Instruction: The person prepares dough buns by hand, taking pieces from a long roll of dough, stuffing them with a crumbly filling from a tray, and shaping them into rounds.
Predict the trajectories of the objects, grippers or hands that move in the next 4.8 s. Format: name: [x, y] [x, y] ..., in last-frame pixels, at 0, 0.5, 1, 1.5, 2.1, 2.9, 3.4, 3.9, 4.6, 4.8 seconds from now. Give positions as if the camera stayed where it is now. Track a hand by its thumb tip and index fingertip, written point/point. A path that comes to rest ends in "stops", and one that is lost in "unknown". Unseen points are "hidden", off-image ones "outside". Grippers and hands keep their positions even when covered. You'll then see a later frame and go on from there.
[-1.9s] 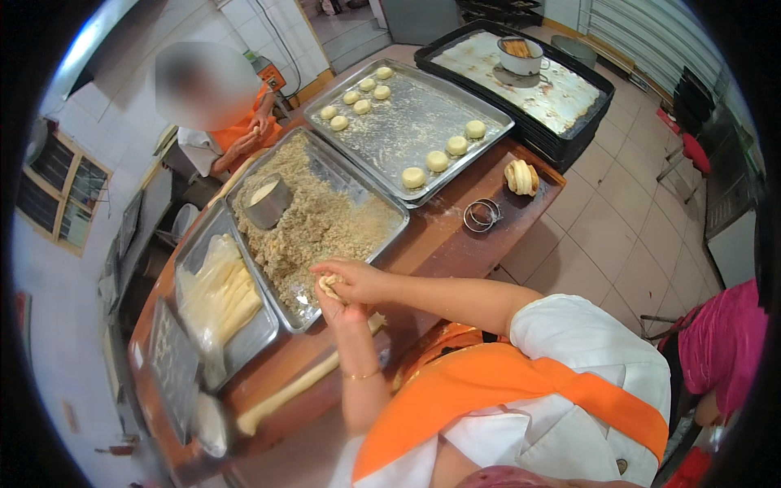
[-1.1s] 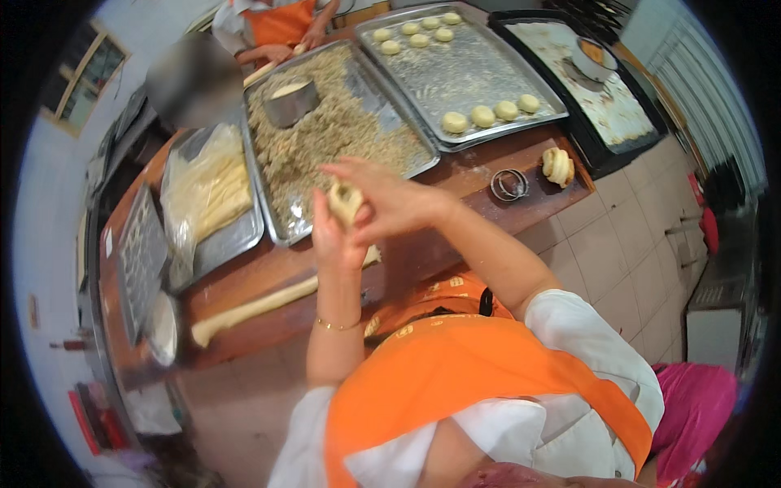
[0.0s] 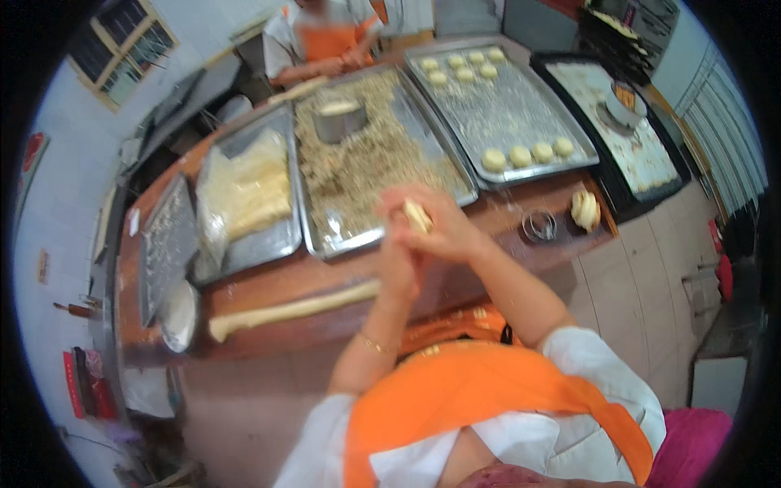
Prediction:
round stuffed dough bun: [415, 218] [421, 225] [425, 229] [422, 226] [426, 223] [430, 226] [428, 227] [433, 230] [436, 232] [432, 224]
left hand: [389, 216]/[412, 201] [397, 219]/[417, 207] [398, 221]/[426, 213] [394, 221]/[418, 213] [402, 220]/[426, 209] [418, 221]/[430, 215] [409, 222]/[429, 221] [417, 228]/[431, 206] [426, 217]/[434, 210] [419, 219]/[440, 216]
right hand: [394, 232]/[385, 209] [402, 230]/[385, 214] [404, 229]/[394, 220] [399, 231]/[383, 226] [418, 215]/[397, 203] [429, 204]/[395, 205] [432, 198]/[394, 212] [445, 193]/[401, 216] [435, 198]/[405, 215] [443, 187]/[403, 201]

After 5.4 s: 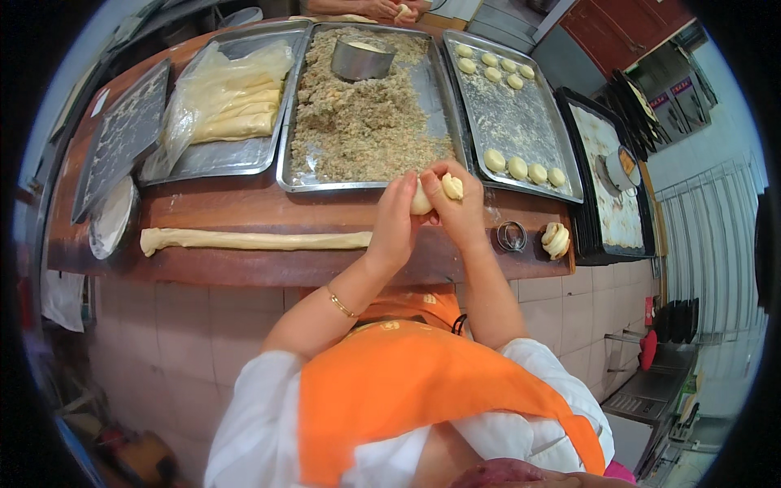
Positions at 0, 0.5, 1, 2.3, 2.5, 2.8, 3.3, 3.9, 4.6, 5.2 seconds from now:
round stuffed dough bun: [421, 198] [412, 183] [405, 192] hidden hidden hidden [409, 233] [500, 179] [484, 133] [491, 130]
long roll of dough: [256, 242] [256, 242] [256, 242] [256, 242] [256, 242] [256, 242] [256, 242] [256, 242] [256, 242] [273, 232]
small dough scrap: hidden [453, 181] [435, 195] [446, 242] stops
left hand: [409, 174]/[429, 178] [398, 170]/[416, 170] [396, 168]/[410, 177] [445, 220]/[445, 194] [439, 220]/[443, 195] [436, 220]/[443, 194] [417, 243]/[418, 216] [425, 216]/[430, 213] [371, 224]/[376, 218] [323, 251]/[326, 228]
right hand: [421, 177]/[424, 180] [435, 185]/[437, 180] [423, 198]/[426, 190] [469, 239]/[472, 226] [470, 247]/[472, 236] [472, 247]/[471, 238] [455, 249]/[455, 239] [491, 190]/[504, 162] [492, 128]/[493, 118] [372, 236]/[373, 222]

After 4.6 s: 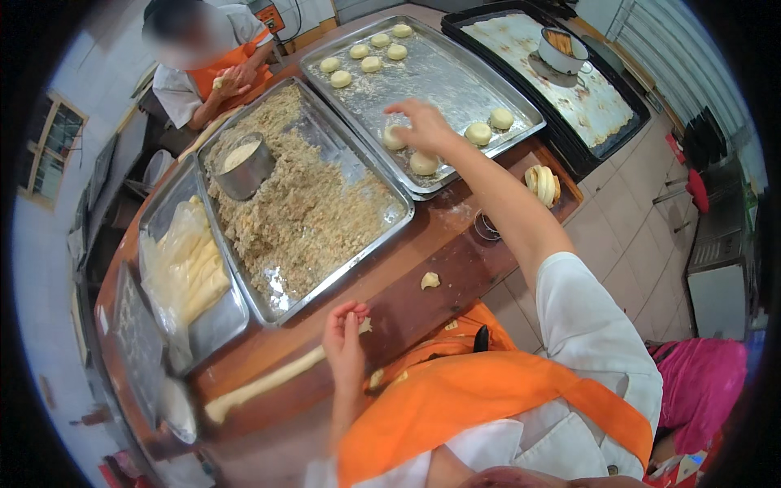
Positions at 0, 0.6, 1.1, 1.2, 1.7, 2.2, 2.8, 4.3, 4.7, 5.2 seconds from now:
long roll of dough: [287, 372] [291, 369] [282, 371] [280, 370] [275, 375] [266, 376] [273, 372] stops
piece of bun dough: hidden hidden hidden hidden [350, 329] [383, 311] [390, 307] [391, 321] [390, 321] [359, 304]
left hand: [351, 315]/[354, 305] [336, 351]/[325, 336] [338, 343]/[333, 329] [336, 341]/[332, 329] [345, 335]/[333, 325] [344, 331]/[327, 318] [386, 318]/[376, 310] [401, 272]/[390, 244] [380, 294]/[368, 270] [348, 306]/[342, 300]
right hand: [398, 128]/[391, 116] [362, 319]/[355, 308] [344, 340]/[331, 325] [342, 343]/[331, 330] [336, 328]/[338, 337] [383, 313]/[380, 299] [426, 290]/[417, 279] [443, 272]/[431, 271] [446, 279]/[433, 279] [449, 280]/[438, 281]

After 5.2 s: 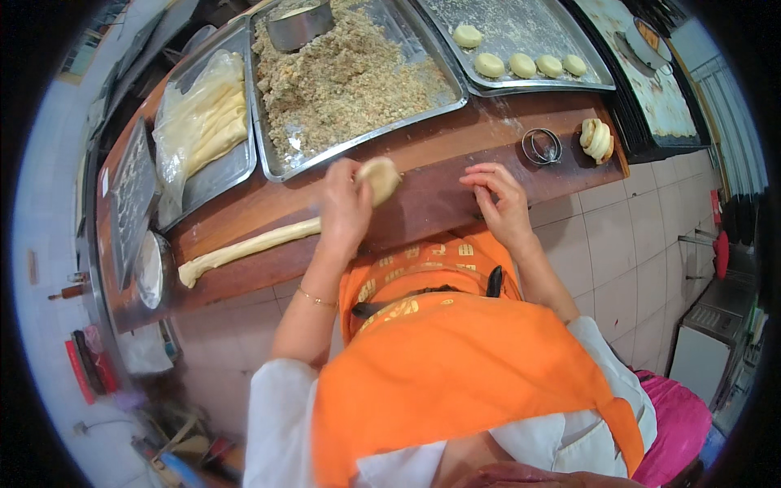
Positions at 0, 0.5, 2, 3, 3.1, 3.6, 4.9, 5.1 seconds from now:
piece of bun dough: [377, 181] [408, 165] [420, 158] [349, 226] [346, 234] [330, 233] [342, 236] [338, 230]
left hand: [364, 180]/[360, 171] [416, 180]/[412, 164] [425, 178]/[429, 166] [341, 223]/[344, 204] [333, 230]/[336, 213] [320, 230]/[326, 211] [328, 223]/[343, 209] [322, 220]/[336, 205]
right hand: [481, 187]/[469, 181] [484, 195]/[474, 189] [494, 192]/[483, 186] [354, 86]/[356, 61] [351, 101]/[355, 77] [358, 70]/[367, 76] [393, 34]/[368, 51] [382, 40]/[372, 69]

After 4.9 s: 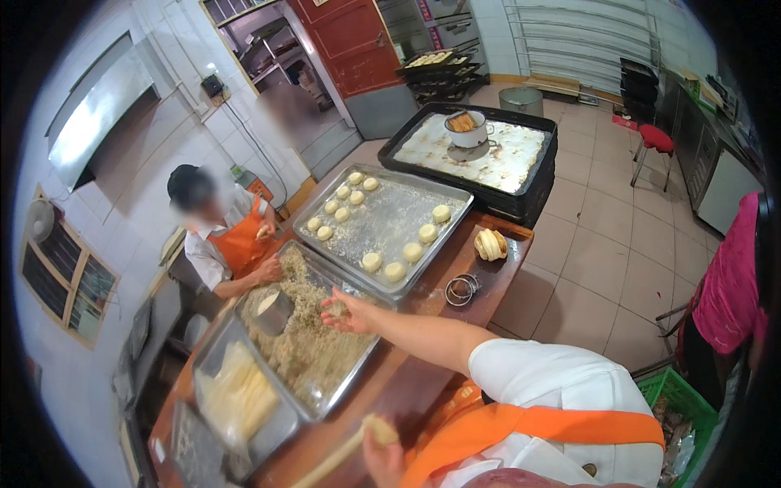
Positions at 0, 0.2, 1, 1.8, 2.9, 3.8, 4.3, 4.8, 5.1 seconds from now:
piece of bun dough: [381, 431] [377, 429] [360, 408] [333, 354] [321, 354] [334, 350] [334, 352] [341, 351] [339, 366]
handful of crumbly filling: [337, 310] [341, 310] [340, 311] [336, 354] [321, 354] [338, 350] hidden hidden hidden
left hand: [366, 427]/[371, 414] [362, 428]/[367, 415] [343, 408]/[348, 397] [319, 351]/[324, 341] [300, 349]/[306, 336] [308, 346]/[317, 347] [314, 347]/[324, 345] [320, 350]/[328, 341] [315, 360]/[327, 350]
right hand: [332, 286]/[326, 306] [329, 293]/[336, 316] [327, 298]/[337, 320] [335, 354]/[320, 345] [306, 341]/[297, 326] [329, 334]/[318, 317] [336, 362]/[319, 345] [340, 359]/[316, 344] [353, 384]/[314, 357]

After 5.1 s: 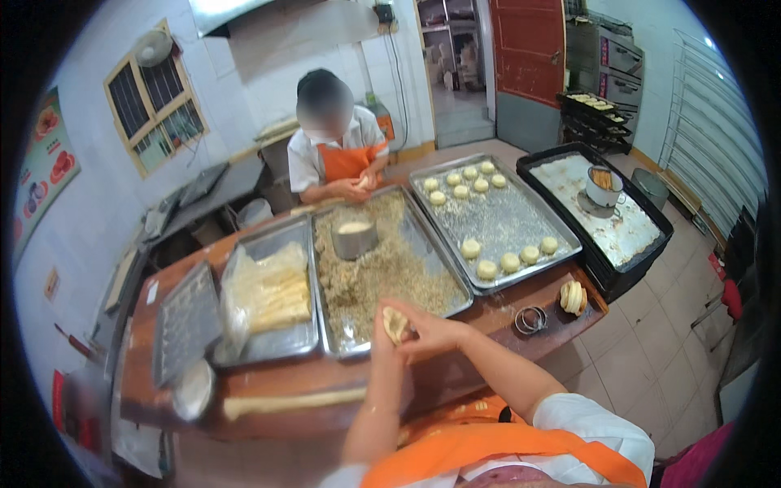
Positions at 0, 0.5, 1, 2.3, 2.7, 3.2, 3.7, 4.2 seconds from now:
piece of bun dough: [395, 325] [413, 318] [414, 318] [427, 329] [428, 331] [432, 330] [434, 337] [424, 334]
left hand: [375, 307]/[391, 304] [396, 316]/[409, 298] [393, 325]/[414, 308] [411, 323]/[433, 317] [413, 332]/[433, 319] [418, 329]/[432, 318] [424, 331]/[435, 326] [413, 328]/[428, 322]
right hand: [400, 346]/[380, 305] [406, 323]/[401, 301] [402, 324]/[395, 290] [425, 310]/[401, 313] [432, 309]/[403, 319] [438, 299]/[403, 319] [434, 303]/[403, 331] [418, 310]/[411, 321]

